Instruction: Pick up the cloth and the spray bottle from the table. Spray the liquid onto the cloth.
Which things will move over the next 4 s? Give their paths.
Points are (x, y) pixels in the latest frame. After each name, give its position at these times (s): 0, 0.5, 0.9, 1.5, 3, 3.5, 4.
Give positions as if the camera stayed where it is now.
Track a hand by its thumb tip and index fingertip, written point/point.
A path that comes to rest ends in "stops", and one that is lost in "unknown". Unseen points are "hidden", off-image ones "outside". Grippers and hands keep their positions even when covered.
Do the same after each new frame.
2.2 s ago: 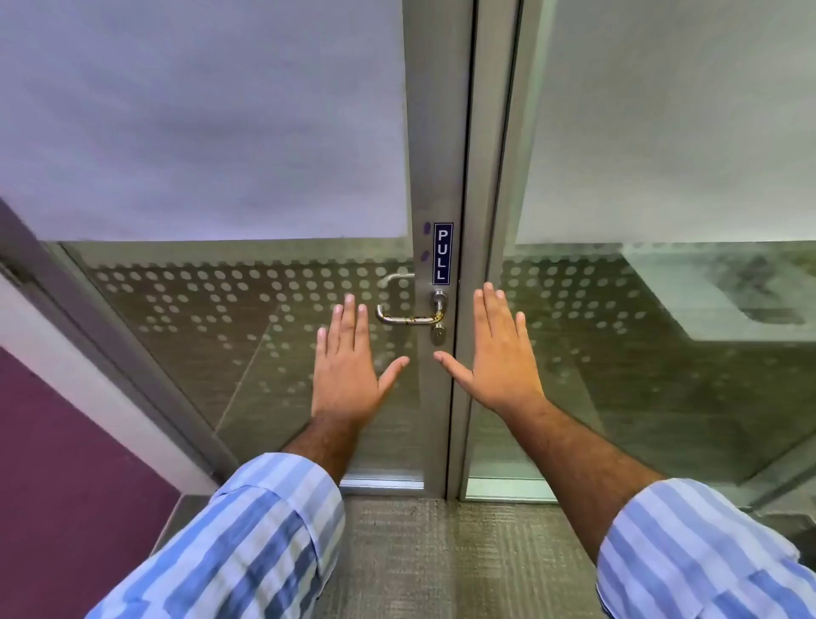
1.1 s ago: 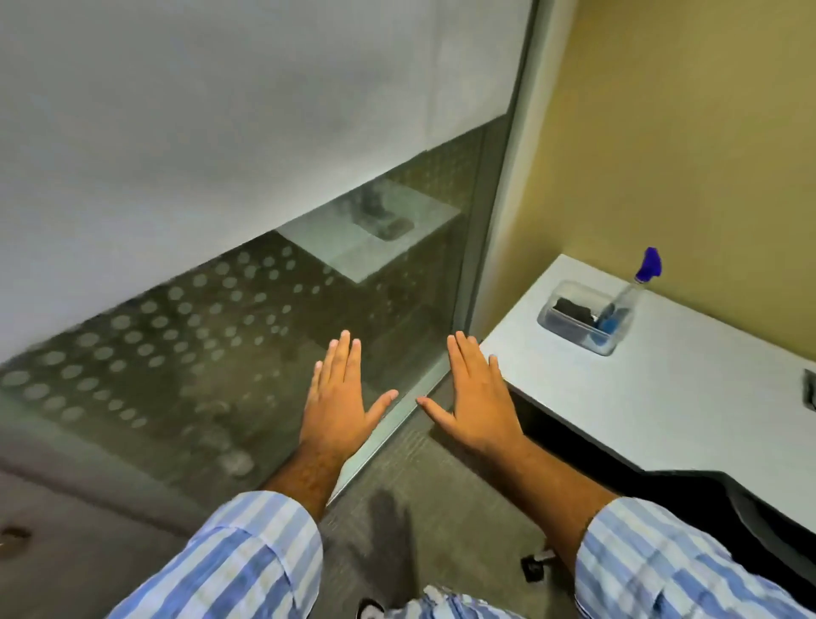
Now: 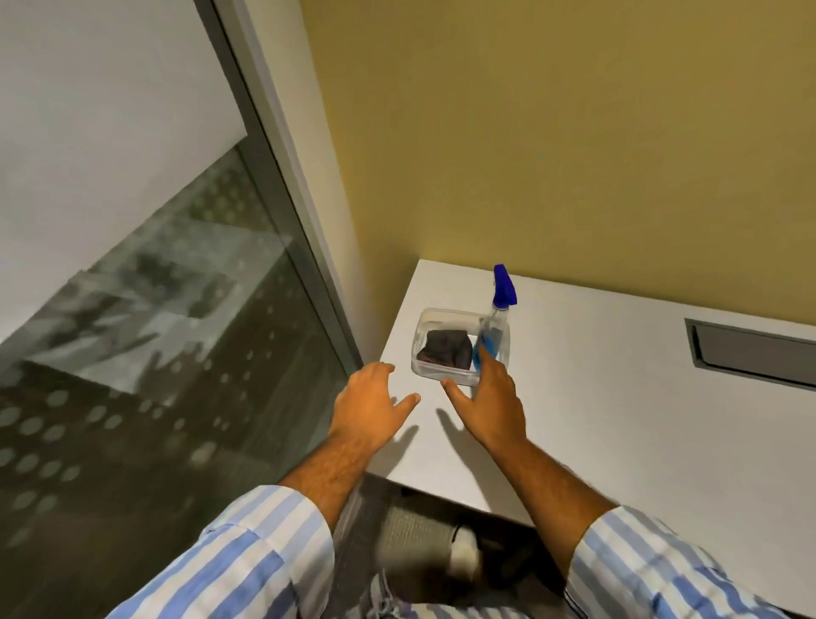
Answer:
left hand: (419, 391)/(391, 366) (436, 342)/(419, 340) (439, 322)/(431, 321) (439, 327)/(431, 316) (445, 335)/(446, 335) (444, 338)/(440, 322) (439, 342)/(435, 326)
right hand: (442, 375)/(477, 347) (474, 344)/(497, 339) (478, 340)/(501, 337) (477, 343)/(497, 343) (467, 335)/(473, 329) (483, 311)/(502, 290) (483, 293)/(494, 278)

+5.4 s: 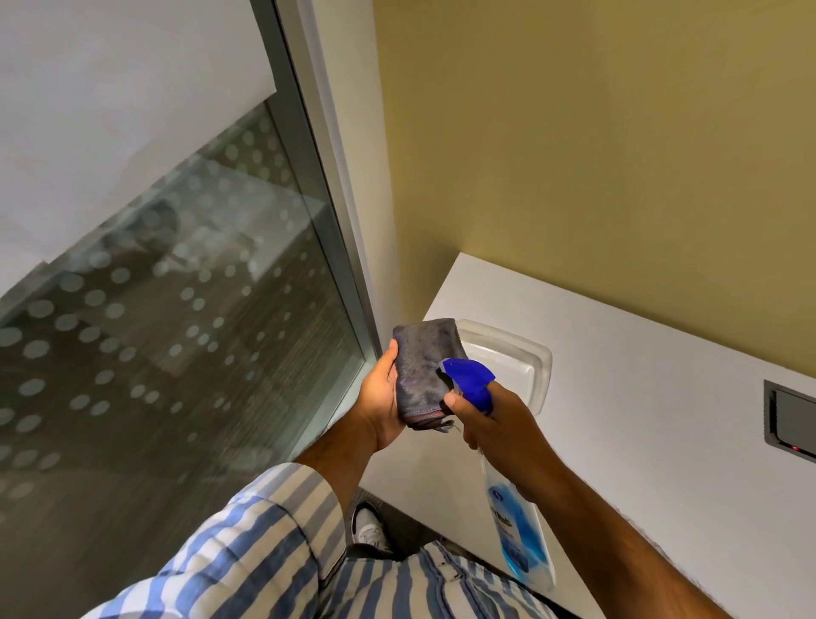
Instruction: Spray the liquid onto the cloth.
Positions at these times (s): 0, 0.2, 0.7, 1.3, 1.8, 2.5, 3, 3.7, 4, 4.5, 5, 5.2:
dark gray cloth: (427, 371) (426, 370) (426, 367) (428, 362) (433, 363) (439, 361) (439, 364) (432, 375) (427, 375) (430, 372) (406, 394) (362, 412)
spray bottle with blue trigger head: (500, 479) (498, 477) (500, 474) (502, 475) (513, 450) (511, 481) (512, 464) (539, 338) (542, 355) (543, 366) (545, 372) (545, 372)
left hand: (393, 347)/(422, 355) (392, 346)/(421, 355) (391, 344)/(422, 352) (391, 340)/(421, 348) (398, 339)/(430, 347) (400, 337)/(429, 346) (405, 339)/(435, 349) (393, 344)/(424, 354) (386, 347)/(421, 354) (387, 341)/(422, 349) (367, 363)/(399, 365) (315, 388)/(360, 386)
right hand: (452, 392)/(461, 403) (451, 387)/(458, 398) (444, 385)/(458, 389) (441, 389)/(457, 396) (465, 361)/(476, 376) (446, 395)/(462, 393) (456, 380)/(469, 380) (540, 301)/(554, 287) (532, 323)/(557, 309) (535, 355)/(572, 334) (460, 414)/(452, 404) (386, 423)/(373, 406)

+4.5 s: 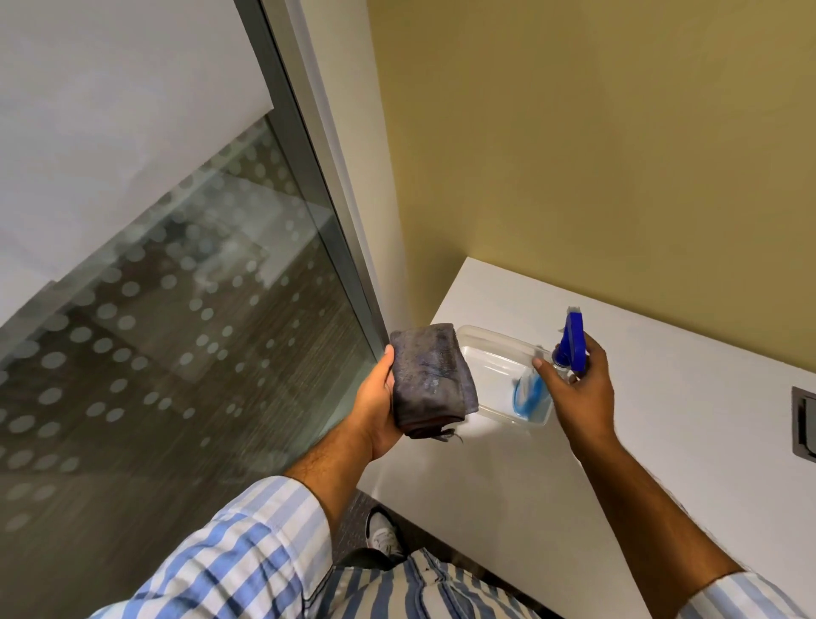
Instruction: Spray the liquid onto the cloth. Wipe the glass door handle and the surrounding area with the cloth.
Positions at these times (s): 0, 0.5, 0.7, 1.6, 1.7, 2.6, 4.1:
dark gray cloth: (431, 379) (405, 402) (359, 420) outside outside hidden hidden
left hand: (388, 349)/(424, 356) (365, 372)/(398, 373) (313, 396)/(358, 394) outside outside unknown
right hand: (538, 362)/(578, 340) (458, 423)/(451, 413) (381, 433)/(371, 414) outside outside unknown

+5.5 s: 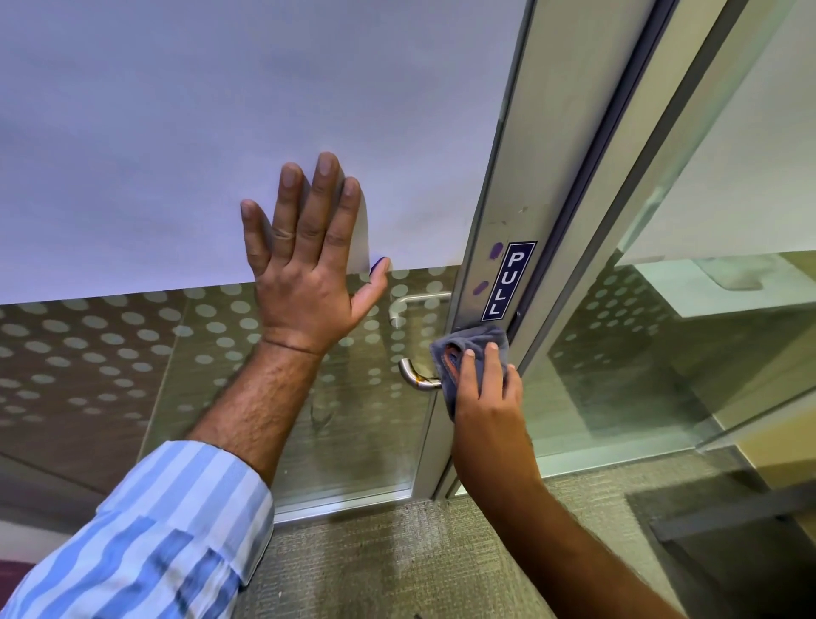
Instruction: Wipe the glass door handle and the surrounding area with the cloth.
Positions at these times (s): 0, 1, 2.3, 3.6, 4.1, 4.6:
dark gray cloth: (467, 356) (397, 380) (558, 362) (455, 466) (539, 480) (547, 477)
left hand: (375, 246)/(332, 173) (369, 242)/(325, 174) (374, 245)/(328, 173) (374, 249)/(335, 178) (366, 251)/(323, 184) (363, 269)/(327, 208)
right hand: (468, 415)/(477, 358) (425, 387)/(414, 340) (555, 398)/(558, 343) (483, 484)/(450, 440) (558, 521)/(571, 515) (568, 519)/(536, 460)

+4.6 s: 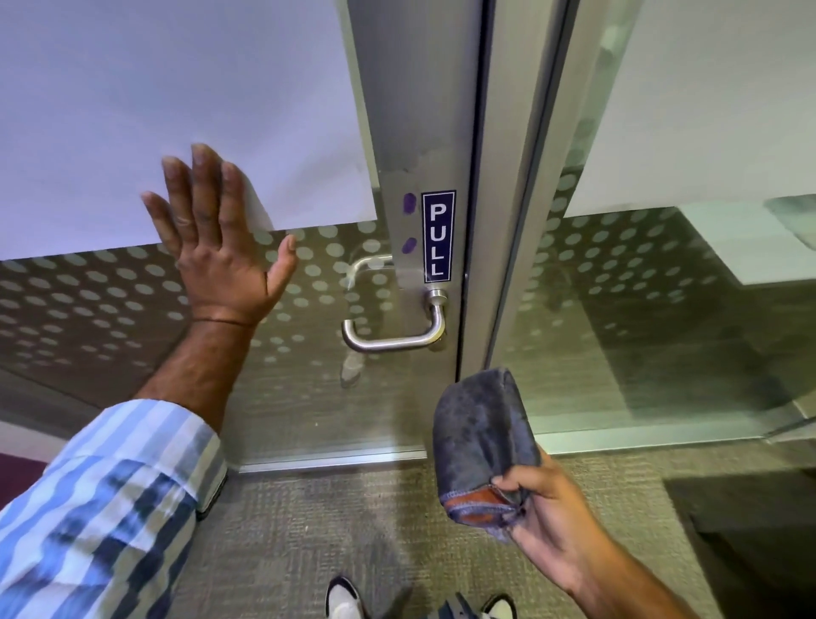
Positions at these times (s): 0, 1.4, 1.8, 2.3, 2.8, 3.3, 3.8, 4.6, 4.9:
dark gray cloth: (483, 447) (396, 220) (389, 228) (390, 290) (394, 213) (383, 282) (496, 249) (404, 210) (406, 247)
right hand: (493, 491)/(478, 429) (451, 261)/(434, 187) (421, 283)/(415, 207) (442, 322)/(408, 266) (410, 245)/(419, 194) (407, 326)/(396, 278) (517, 249)/(518, 207) (423, 236)/(406, 215) (420, 292)/(399, 259)

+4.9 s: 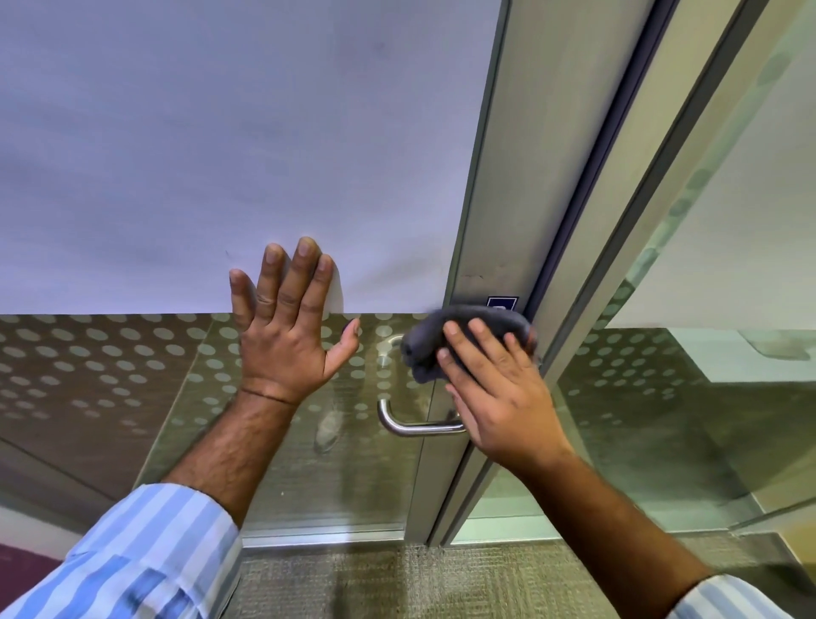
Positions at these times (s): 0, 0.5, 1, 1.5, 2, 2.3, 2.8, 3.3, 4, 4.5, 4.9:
dark gray cloth: (456, 337) (500, 295) (451, 376) (487, 299) (461, 338) (452, 384) (515, 516) (476, 369) (459, 415) outside outside
right hand: (466, 382)/(451, 348) (515, 327)/(492, 299) (443, 399)/(424, 376) (522, 317)/(504, 286) (486, 362)/(462, 345) (484, 409)/(452, 391) (523, 528)/(524, 490) (498, 394)/(474, 376) (502, 423)/(463, 397) outside/(563, 602) outside

